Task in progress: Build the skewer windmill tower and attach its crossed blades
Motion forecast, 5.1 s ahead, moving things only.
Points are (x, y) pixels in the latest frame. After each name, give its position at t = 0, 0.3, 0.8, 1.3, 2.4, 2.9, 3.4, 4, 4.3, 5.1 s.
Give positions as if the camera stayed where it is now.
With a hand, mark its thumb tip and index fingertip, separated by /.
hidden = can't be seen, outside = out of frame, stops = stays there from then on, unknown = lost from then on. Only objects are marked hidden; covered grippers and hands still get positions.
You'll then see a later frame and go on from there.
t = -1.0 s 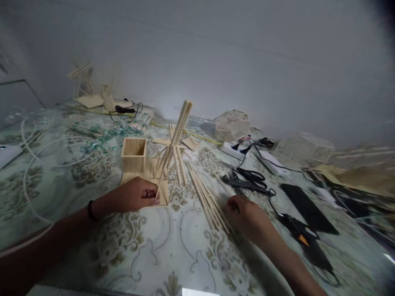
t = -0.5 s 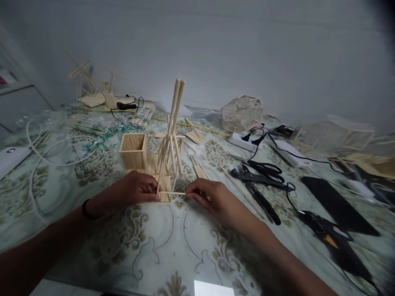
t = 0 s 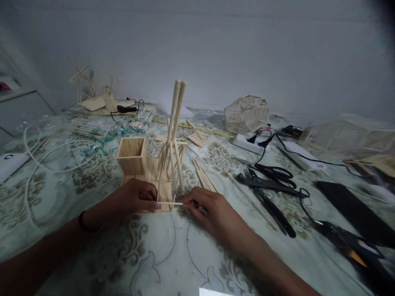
thin wooden skewer piece: (173, 203) (174, 204) (171, 205) (180, 228) (179, 207) (175, 205) (174, 206) (172, 208) (175, 210) (187, 225)
black cutting pliers: (262, 192) (262, 192) (262, 192) (262, 192) (300, 192) hidden hidden (190, 229) (192, 230) (205, 240)
left hand: (161, 210)/(155, 209) (161, 208)/(155, 210) (159, 206)/(154, 209) (163, 225)/(174, 230) (160, 210)/(157, 216) (157, 213)/(152, 226) (157, 213)/(150, 227) (160, 215)/(160, 221) (163, 216)/(165, 221) (179, 232)/(182, 230)
right hand: (187, 204)/(184, 208) (186, 204)/(182, 208) (179, 209)/(176, 211) (180, 235)/(178, 236) (299, 203)/(287, 187) unknown

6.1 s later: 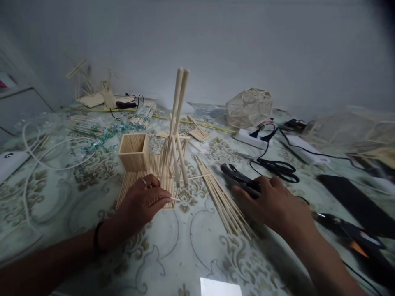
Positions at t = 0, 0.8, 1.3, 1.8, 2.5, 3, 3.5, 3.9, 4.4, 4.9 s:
thin wooden skewer piece: (173, 199) (171, 196) (169, 197) (169, 198) (171, 199) (167, 203) (167, 209) (168, 214) (174, 222) (179, 236)
black cutting pliers: (246, 183) (246, 186) (246, 186) (246, 186) (246, 186) (246, 186) (246, 186) (246, 186) (242, 182) (238, 229)
left hand: (169, 196)/(171, 197) (169, 193)/(169, 196) (168, 195)/(167, 198) (166, 197)/(156, 203) (167, 198)/(159, 203) (160, 196)/(149, 201) (158, 235)/(155, 240) (171, 217)/(173, 224) (174, 224)/(175, 231) (176, 238)/(182, 244)
right hand: (235, 183)/(252, 189) (171, 198)/(175, 204) (173, 199)/(175, 202) (172, 198)/(175, 203) (174, 201)/(176, 203) (175, 207)/(182, 207) (163, 237)/(161, 233) (248, 193)/(256, 168) (251, 197)/(245, 172) (248, 229)/(236, 205)

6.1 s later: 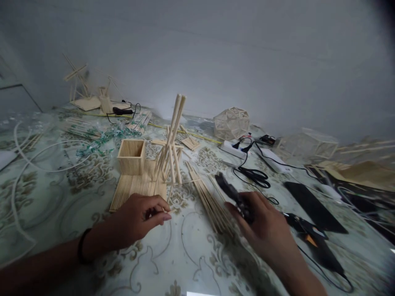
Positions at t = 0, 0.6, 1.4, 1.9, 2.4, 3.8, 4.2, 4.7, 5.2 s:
thin wooden skewer piece: (166, 212) (164, 206) (161, 199) (161, 201) (160, 201) (171, 225) (166, 212) (171, 214) (176, 230)
black cutting pliers: (236, 197) (236, 186) (239, 188) (239, 188) (239, 188) (239, 188) (239, 188) (250, 183) (189, 236)
left hand: (168, 216)/(168, 218) (166, 210)/(165, 211) (151, 198)/(147, 196) (156, 203)/(150, 207) (156, 202)/(149, 207) (172, 231)/(179, 231) (170, 217)/(169, 234) (174, 219)/(166, 233) (170, 229)/(173, 245)
right hand: (229, 205)/(235, 203) (227, 186)/(228, 181) (168, 200)/(171, 193) (166, 201)/(169, 198) (164, 204)/(168, 202) (178, 230)/(180, 236) (224, 197)/(224, 193) (252, 193)/(252, 180) (205, 233)/(196, 212)

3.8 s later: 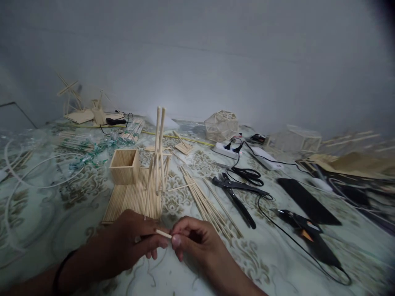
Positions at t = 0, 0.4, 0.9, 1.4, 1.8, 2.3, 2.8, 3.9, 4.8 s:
thin wooden skewer piece: (164, 234) (159, 221) (165, 223) (170, 239) (171, 243) (173, 237) (173, 237) (158, 216) (158, 210)
black cutting pliers: (235, 191) (235, 191) (243, 185) (182, 244) (179, 243) (178, 242) (178, 242) (233, 190) (231, 199)
left hand: (166, 241)/(173, 239) (163, 225)/(163, 244) (167, 227)/(160, 243) (164, 238)/(168, 255) (159, 243)/(173, 255) (157, 248)/(152, 274) (159, 249)/(153, 273) (155, 217)/(157, 218) (144, 204)/(138, 210)
right hand: (169, 238)/(173, 245) (216, 201)/(217, 197) (245, 195)/(244, 181) (200, 239)/(189, 219) (196, 240)/(185, 221) (196, 244)/(187, 232) (197, 245)/(188, 234) (228, 190)/(238, 183) (164, 210)/(166, 209)

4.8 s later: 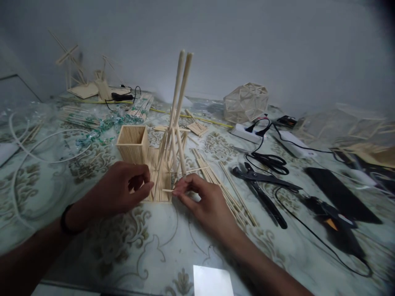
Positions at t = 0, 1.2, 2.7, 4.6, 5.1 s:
thin wooden skewer piece: (169, 191) (164, 190) (163, 191) (166, 206) (176, 203)
black hot glue gun: (332, 222) (332, 222) (332, 222) hidden (229, 204)
left hand: (153, 184)/(147, 190) (162, 191)/(153, 199) (158, 194)/(150, 193) (170, 206)/(176, 218) (171, 203)/(174, 208)
right hand: (176, 191)/(178, 191) (168, 188)/(171, 193) (168, 192)/(173, 198) unknown

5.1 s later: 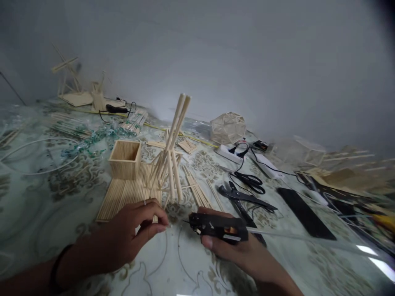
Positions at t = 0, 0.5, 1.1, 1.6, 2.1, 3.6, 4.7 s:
thin wooden skewer piece: (168, 225) (170, 231) (171, 233) (171, 233) (171, 234) (168, 234) (169, 238)
black hot glue gun: (219, 227) (216, 236) (215, 239) (214, 239) stops
left hand: (163, 226)/(165, 231) (163, 226)/(166, 231) (166, 229)/(167, 234) (166, 231)/(167, 233) (166, 230)/(167, 233) (165, 235)/(171, 228) (166, 237)/(171, 231)
right hand: (201, 240)/(194, 221) (193, 251)/(191, 225) (193, 253)/(191, 226) (192, 254)/(191, 227) (191, 255)/(190, 227) (192, 257)/(192, 228) (192, 261)/(186, 235)

